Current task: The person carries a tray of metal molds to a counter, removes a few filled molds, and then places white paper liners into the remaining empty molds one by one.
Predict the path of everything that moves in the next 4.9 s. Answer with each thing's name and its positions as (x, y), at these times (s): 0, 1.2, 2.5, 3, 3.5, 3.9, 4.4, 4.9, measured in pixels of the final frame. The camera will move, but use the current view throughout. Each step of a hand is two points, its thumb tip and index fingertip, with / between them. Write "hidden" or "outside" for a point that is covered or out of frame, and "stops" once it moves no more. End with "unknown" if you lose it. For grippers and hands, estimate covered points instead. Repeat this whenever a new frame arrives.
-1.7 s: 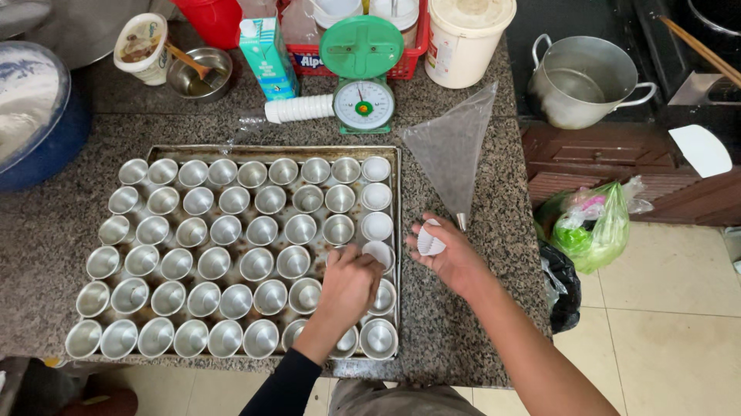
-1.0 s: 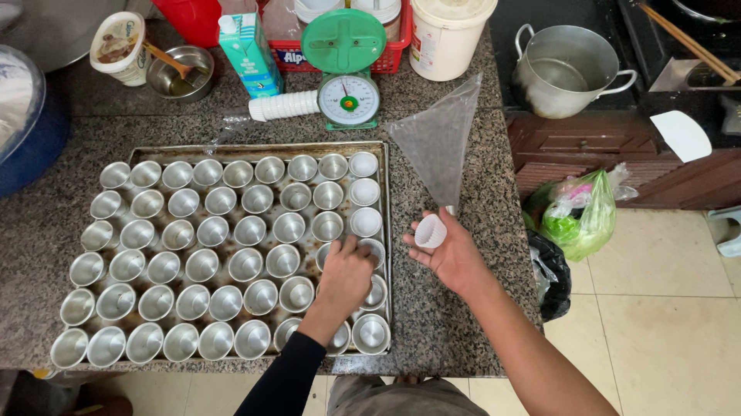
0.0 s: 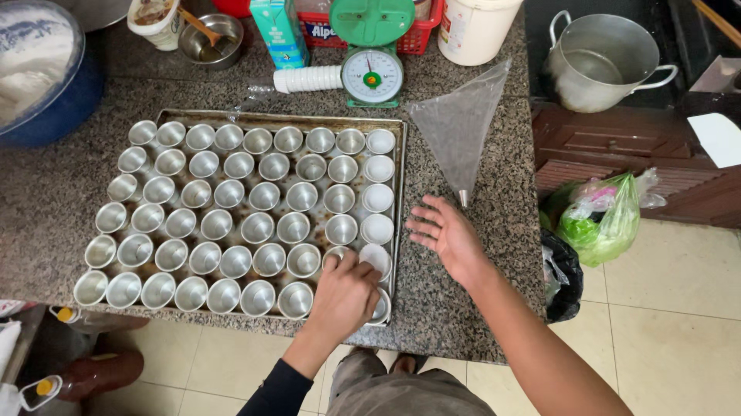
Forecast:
long stack of white paper liners: (308, 79) (308, 79) (298, 91) (289, 86) (298, 81) (301, 88) (303, 96) (310, 88)
clear plastic wrapper: (255, 95) (255, 95) (255, 95) (255, 95) (243, 66) (206, 82) (228, 81) (228, 81)
left hand: (374, 290)/(374, 285) (284, 211)/(288, 196) (269, 88)/(258, 64) (246, 81)/(245, 51) (254, 76)/(257, 83) (247, 74)/(247, 55) (253, 81)/(256, 64) (217, 77)/(213, 48)
right hand: (441, 201)/(423, 200) (426, 162)/(409, 160) (298, 101)/(296, 69) (262, 84)/(275, 61) (255, 67)/(279, 53) (256, 72)/(277, 59) (258, 92)/(267, 58) (269, 73)/(275, 40)

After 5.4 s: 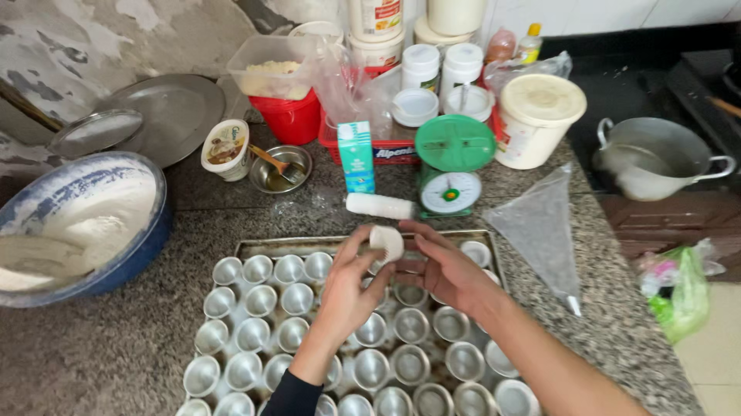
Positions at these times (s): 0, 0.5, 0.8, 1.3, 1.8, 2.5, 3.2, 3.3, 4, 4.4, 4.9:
small stack of white paper liners: (386, 243) (525, 342) (566, 385) outside (591, 403) outside (552, 406) (551, 405) outside (521, 406) (532, 369)
left hand: (391, 271)/(386, 251) (537, 380)/(529, 361) (573, 414)/(568, 404) outside outside outside outside outside outside outside outside
right hand: (419, 235)/(401, 227) (539, 354)/(513, 318) (586, 408)/(554, 365) outside/(572, 397) (609, 408)/(582, 377) outside/(554, 395) (569, 409)/(543, 383) (569, 408)/(543, 382) (556, 415)/(525, 389) (540, 409)/(511, 384) (549, 370)/(530, 349)

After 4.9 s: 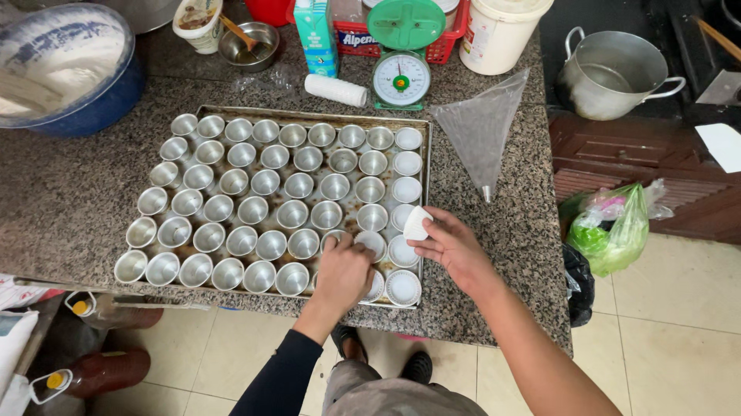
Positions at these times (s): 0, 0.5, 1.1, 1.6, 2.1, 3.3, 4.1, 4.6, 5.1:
small stack of white paper liners: (417, 224) (416, 222) (398, 212) (405, 205) (415, 202) (408, 189) (392, 190) (265, 179) (353, 160)
white paper liner: hidden hidden hidden (366, 203) (374, 217) (371, 224) stops
white paper liner: hidden hidden hidden hidden hidden (359, 174) (370, 189) stops
left hand: (366, 269)/(367, 265) (370, 255)/(381, 249) (397, 224)/(399, 217) (368, 215)/(366, 210) (363, 231)/(366, 230) (358, 193)/(361, 189) (361, 193)/(367, 179) (273, 196)/(272, 187) (347, 180)/(354, 171)
right hand: (428, 223)/(422, 211) (426, 220)/(417, 208) (405, 211)/(397, 199) (413, 203)/(410, 194) (424, 200)/(420, 192) (417, 186)/(416, 179) (402, 189)/(400, 180) (330, 175)/(326, 172) (442, 186)/(437, 181)

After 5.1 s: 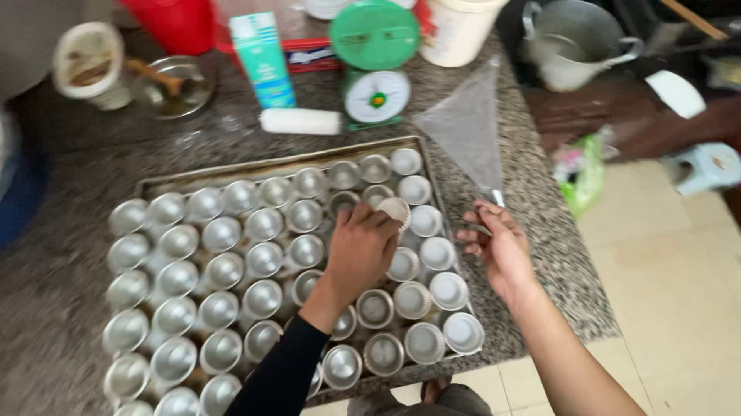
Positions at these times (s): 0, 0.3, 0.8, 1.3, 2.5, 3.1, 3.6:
small stack of white paper liners: (393, 213) (422, 204) (403, 227) (384, 298) hidden hidden hidden
left hand: (392, 238)/(398, 225) (418, 228)/(424, 217) (401, 251)/(405, 239) (380, 327)/(385, 312) outside outside unknown
right hand: (486, 211)/(477, 205) (547, 255)/(538, 248) (541, 256)/(528, 248) (518, 254)/(504, 248) outside unknown

